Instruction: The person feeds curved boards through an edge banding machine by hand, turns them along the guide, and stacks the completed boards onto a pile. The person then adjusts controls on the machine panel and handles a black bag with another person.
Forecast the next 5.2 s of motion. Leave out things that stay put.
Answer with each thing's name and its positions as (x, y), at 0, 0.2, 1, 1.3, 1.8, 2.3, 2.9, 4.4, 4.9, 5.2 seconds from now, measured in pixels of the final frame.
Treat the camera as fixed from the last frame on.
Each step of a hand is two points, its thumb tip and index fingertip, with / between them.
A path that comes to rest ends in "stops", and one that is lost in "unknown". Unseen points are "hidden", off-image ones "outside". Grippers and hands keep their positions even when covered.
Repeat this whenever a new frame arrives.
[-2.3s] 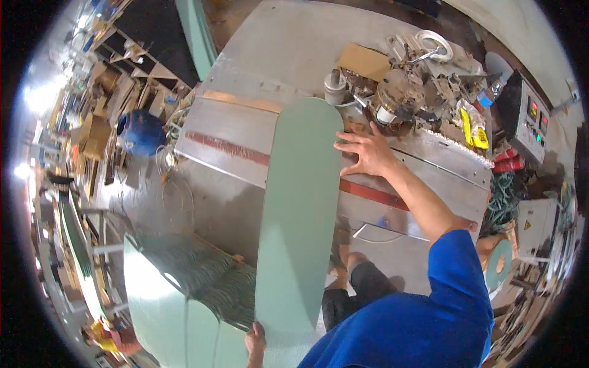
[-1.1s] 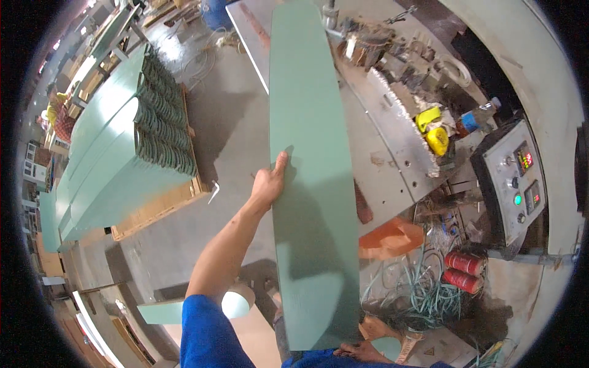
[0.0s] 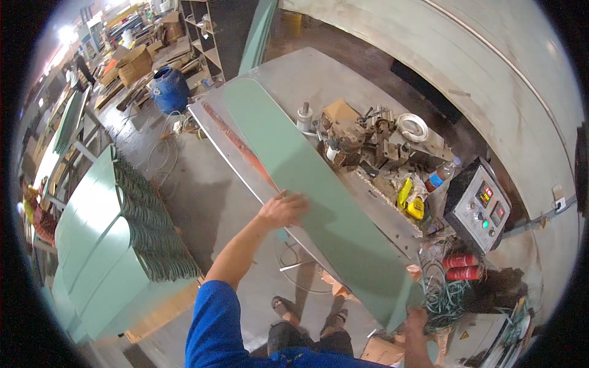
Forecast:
long green board with a rounded end: (318, 198) (307, 189) (284, 165) (276, 153) (267, 136) (262, 123) (255, 112) (245, 89) (239, 85) (219, 89)
left hand: (299, 226)/(308, 207) (292, 216)/(302, 199) (267, 180)/(277, 164) (258, 167)/(268, 151) (246, 145)/(258, 132) (240, 126)/(250, 115) (232, 112)/(241, 102) (224, 68)/(229, 75) (211, 68)/(218, 74) (188, 78)/(194, 82)
right hand: (410, 307)/(414, 306) (406, 304)/(412, 304) (386, 284)/(390, 285) (374, 277)/(381, 278) (358, 263)/(366, 265) (337, 242)/(347, 245) (314, 215)/(326, 220) (286, 158)/(296, 161) (290, 139)/(302, 143) (272, 131)/(283, 129)

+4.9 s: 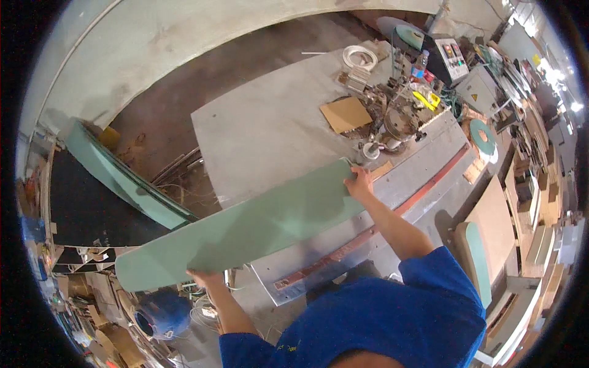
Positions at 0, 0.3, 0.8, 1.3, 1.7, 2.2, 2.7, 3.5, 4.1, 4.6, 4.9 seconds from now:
long green board with a rounded end: (239, 232) (258, 261) (285, 256) (313, 233) (322, 231) (329, 230) (313, 240) (263, 267) (273, 259) (506, 252) (509, 316)
left hand: (185, 269)/(191, 259) (203, 306)/(206, 296) (252, 296)/(223, 293) (280, 253)/(271, 243) (285, 251)/(276, 243) (286, 253)/(277, 242) (258, 254)/(243, 244) (234, 301)/(243, 288) (234, 291)/(244, 263) (488, 285)/(493, 262) (416, 306)/(421, 294)
right hand: (346, 179)/(353, 168) (365, 195)/(365, 182) (414, 200)/(414, 198) (383, 197)/(383, 186) (419, 173)/(420, 158) (434, 161)/(419, 157) (416, 205)/(416, 182) (310, 246)/(309, 239) (381, 292)/(383, 275) (465, 331)/(473, 326) outside/(465, 367)

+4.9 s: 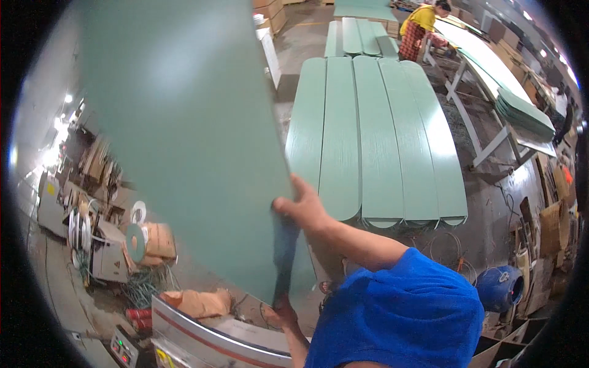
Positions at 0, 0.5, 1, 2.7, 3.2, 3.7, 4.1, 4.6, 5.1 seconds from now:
long green board with a rounded end: (202, 138) (318, 149) (332, 137) (321, 129) (321, 129) (321, 129) hidden hidden hidden
long green board with a rounded end: (220, 154) (220, 154) (220, 154) (220, 154) (220, 154) (220, 154) (226, 149) (214, 147) (207, 142)
left hand: (283, 294)/(272, 294) (274, 265)/(260, 269) (302, 200)/(296, 208) (230, 247)/(231, 251) (203, 206)/(203, 209) (222, 167)/(215, 165) (232, 164)/(227, 158) (217, 161)/(215, 157) (207, 147)/(208, 150)
right hand: (272, 200)/(275, 178) (334, 146)/(343, 156) (346, 126)/(350, 132) (245, 218)/(247, 209) (234, 189)/(238, 182) (268, 181)/(274, 178) (267, 163)/(275, 161) (260, 133)/(266, 131) (212, 132)/(206, 130)

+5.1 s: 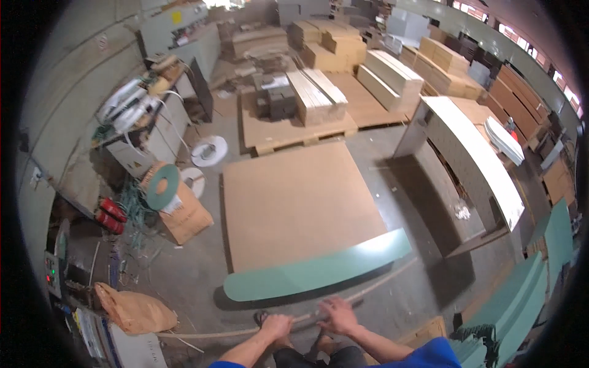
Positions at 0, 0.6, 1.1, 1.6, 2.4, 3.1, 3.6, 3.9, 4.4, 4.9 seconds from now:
long green board with a rounded end: (299, 322) (127, 262) (131, 299) (125, 350) (111, 344) (136, 332) (112, 349) (111, 347) (101, 336) (104, 334)
left hand: (291, 323)/(290, 322) outside outside unknown
right hand: (321, 321)/(321, 303) (193, 314)/(198, 311) (118, 296)/(129, 288) (127, 295)/(132, 296) (112, 304)/(119, 304) (110, 303)/(121, 302) (110, 312)/(120, 306) (110, 304)/(122, 302) (89, 290)/(91, 286) (53, 281)/(54, 278)

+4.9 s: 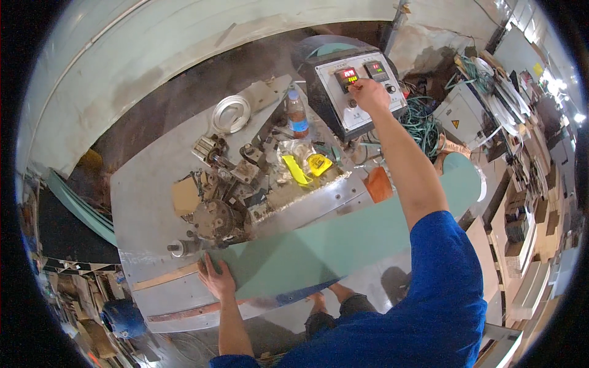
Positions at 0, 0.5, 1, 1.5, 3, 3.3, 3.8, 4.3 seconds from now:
long green board with a rounded end: (350, 241) (350, 243) (350, 241) (350, 242) (328, 239) stops
left hand: (221, 262)/(205, 254) (221, 263)/(205, 254) (221, 263)/(206, 254) (221, 263)/(205, 254) (227, 264)/(206, 253) (228, 264)/(207, 256) (227, 265)/(207, 256) (236, 264)/(212, 255)
right hand: (352, 88)/(356, 86) (352, 89)/(359, 88) (351, 88)/(358, 87) (351, 87)/(359, 87) (428, 214)/(424, 215) (426, 210)/(420, 210) (428, 214)/(425, 213) (452, 200)/(453, 201)

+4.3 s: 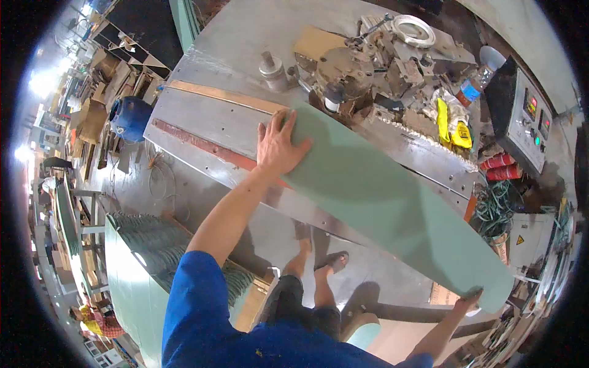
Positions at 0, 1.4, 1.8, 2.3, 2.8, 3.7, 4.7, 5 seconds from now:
long green board with a rounded end: (396, 202) (369, 190) (344, 177) (337, 175) (329, 170) (292, 146) (253, 124) (241, 120)
left hand: (306, 140)/(291, 110) (269, 117)/(254, 98) (248, 105)/(238, 88) (313, 211)/(333, 179) (279, 188)/(300, 156) (232, 155)/(251, 122) (193, 129)/(211, 101) (184, 122)/(201, 95)
right hand: (483, 286)/(479, 288) (471, 275)/(471, 287) (458, 278)/(456, 292) (439, 266)/(443, 278) (450, 297)/(473, 290) (435, 278)/(460, 262) (390, 261)/(422, 245) (374, 256)/(407, 239)

